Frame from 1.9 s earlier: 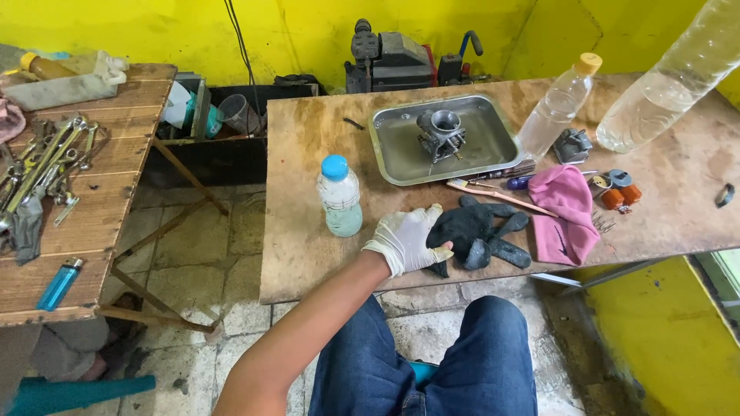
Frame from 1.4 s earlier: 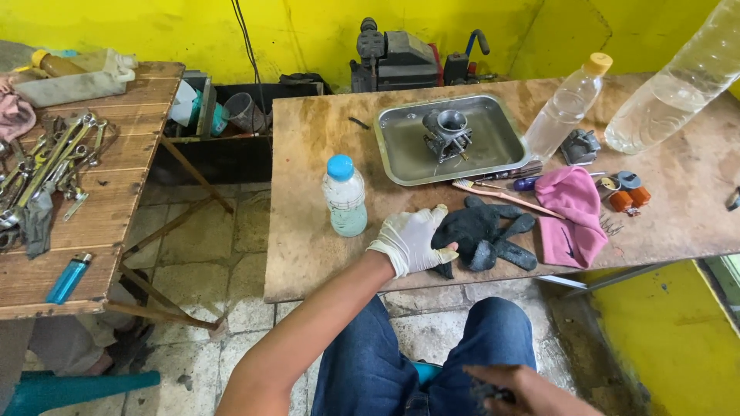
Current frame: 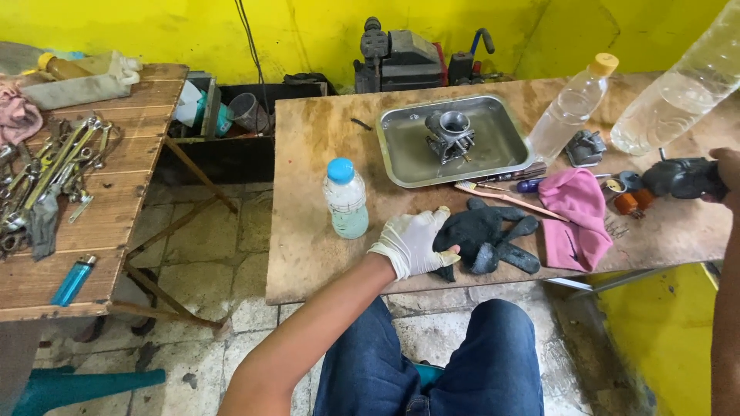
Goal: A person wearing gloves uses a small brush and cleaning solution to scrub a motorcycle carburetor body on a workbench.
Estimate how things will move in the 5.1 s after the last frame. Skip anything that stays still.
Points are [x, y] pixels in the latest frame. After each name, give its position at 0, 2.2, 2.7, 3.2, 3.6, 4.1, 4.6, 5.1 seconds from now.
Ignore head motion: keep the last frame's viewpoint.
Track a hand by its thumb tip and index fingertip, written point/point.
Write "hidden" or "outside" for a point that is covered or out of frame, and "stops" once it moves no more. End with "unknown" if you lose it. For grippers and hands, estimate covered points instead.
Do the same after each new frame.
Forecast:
dark grey carburetor: [682, 178] [702, 181] stops
grey carburetor with silver cap: hidden hidden [607, 322] [713, 227] [699, 225] [691, 193] [695, 208] [693, 213]

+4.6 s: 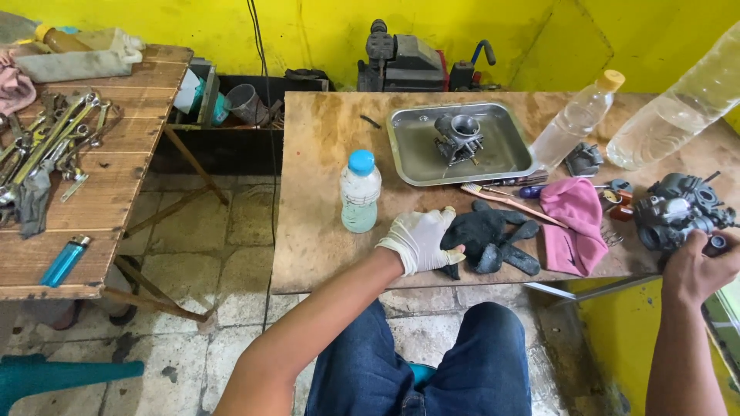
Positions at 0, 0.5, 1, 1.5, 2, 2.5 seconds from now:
pink toothbrush: [513, 202] [513, 202] [501, 200] [524, 174] [511, 159] [507, 156]
right hand: [702, 234]/[713, 235] [601, 236]/[616, 227] [500, 210]/[499, 198] [526, 183]/[523, 174] [508, 164]/[503, 160] [504, 158]/[499, 158]

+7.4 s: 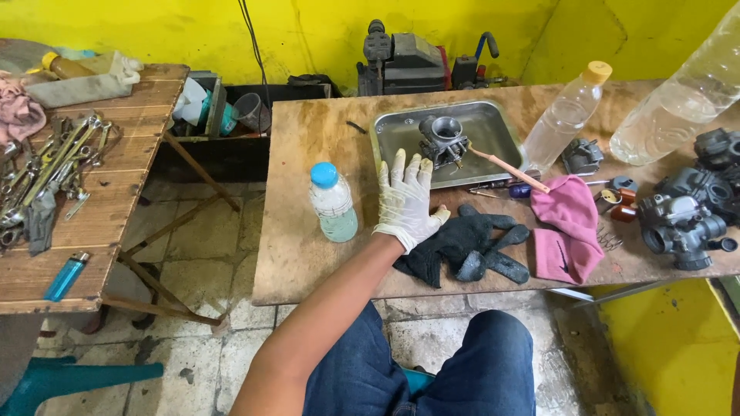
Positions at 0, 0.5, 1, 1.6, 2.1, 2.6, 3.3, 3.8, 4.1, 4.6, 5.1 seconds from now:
pink toothbrush: [509, 168] [509, 168] [509, 168] [508, 160] [506, 154] [484, 161] [477, 161] [469, 159] [470, 167] [464, 162] [464, 168]
left hand: [445, 212]/[428, 162] [446, 211]/[428, 161] [448, 207]/[426, 152] [449, 205]/[422, 145] [455, 193]/[425, 135] [463, 185]/[430, 126] [452, 165]/[433, 126] [461, 166]/[431, 139] [456, 155]/[424, 137] [452, 157]/[422, 135] [449, 156]/[422, 133]

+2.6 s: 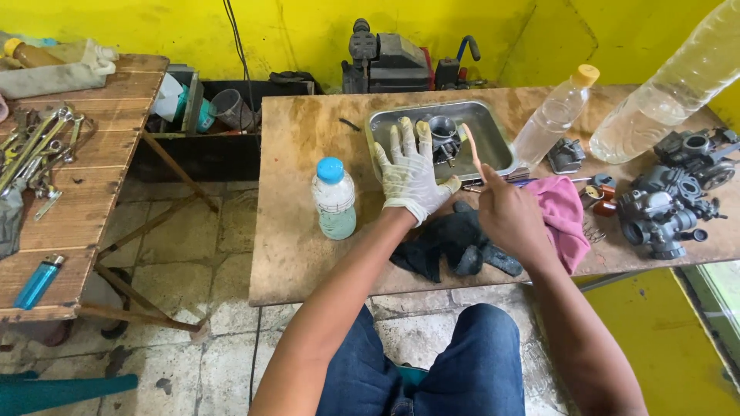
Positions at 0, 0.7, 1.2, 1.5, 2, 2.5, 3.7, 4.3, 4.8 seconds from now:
pink toothbrush: [476, 159] [469, 160] [462, 157] [464, 166] [457, 160] [457, 166] stops
left hand: [455, 183]/[423, 125] [444, 164]/[425, 126] [452, 164]/[422, 138] [447, 154]/[415, 136] [443, 156]/[412, 134] [439, 155]/[412, 133] [431, 153]/[416, 135] [427, 160]/[416, 133] [423, 155]/[410, 136]
right hand: [477, 197]/[472, 173] [469, 184]/[465, 163] [468, 189]/[463, 165] [469, 197]/[463, 175] [459, 192]/[455, 168] [459, 202]/[454, 176] [488, 188]/[481, 172] [484, 190]/[480, 175] [485, 193]/[479, 179]

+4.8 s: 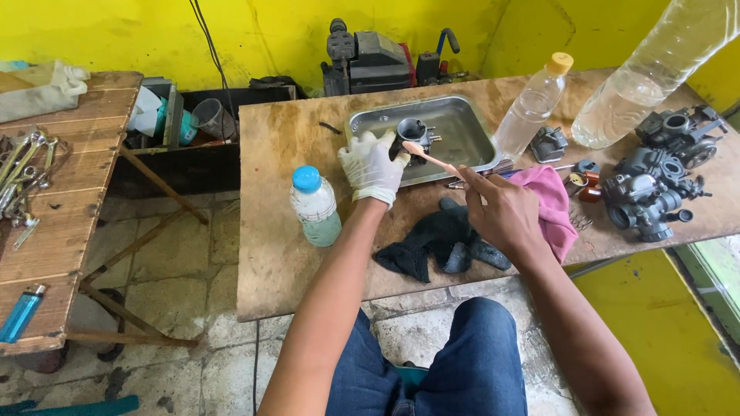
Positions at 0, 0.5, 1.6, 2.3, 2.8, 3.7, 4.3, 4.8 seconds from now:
pink toothbrush: [444, 165] [438, 161] [445, 162] [439, 168] [436, 169] [431, 164] [453, 167] [444, 148]
left hand: [406, 154]/[392, 135] [413, 160]/[396, 150] [415, 164]/[398, 144] [415, 162]/[395, 143] [426, 159]/[397, 142] stops
right hand: [470, 188]/[462, 175] [459, 183]/[453, 169] [472, 184]/[465, 170] [460, 192]/[453, 175] [460, 193]/[449, 175] [458, 189]/[442, 165] [466, 196]/[455, 182] [453, 174]/[445, 160]

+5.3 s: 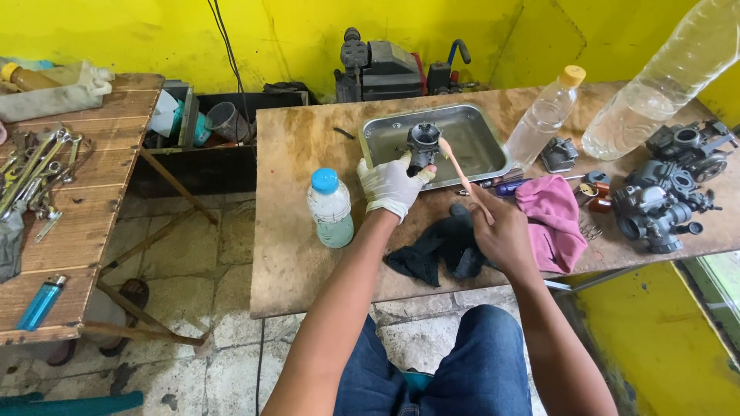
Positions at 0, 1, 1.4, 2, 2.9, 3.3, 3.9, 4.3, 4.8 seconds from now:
pink toothbrush: [464, 180] [430, 166] [453, 182] [475, 158] [448, 177] [469, 185] [452, 177] [443, 184] [431, 171]
left hand: [441, 166]/[411, 148] [432, 168]/[414, 164] [433, 163]/[414, 170] [438, 165]/[414, 161] [432, 169]/[410, 174] stops
right hand: [471, 207]/[467, 187] [449, 194]/[438, 167] [472, 212]/[466, 190] [481, 184]/[475, 165] [472, 202]/[458, 186] [488, 211]/[480, 192] [455, 192]/[448, 183] [452, 210]/[444, 189] [447, 208]/[434, 174]

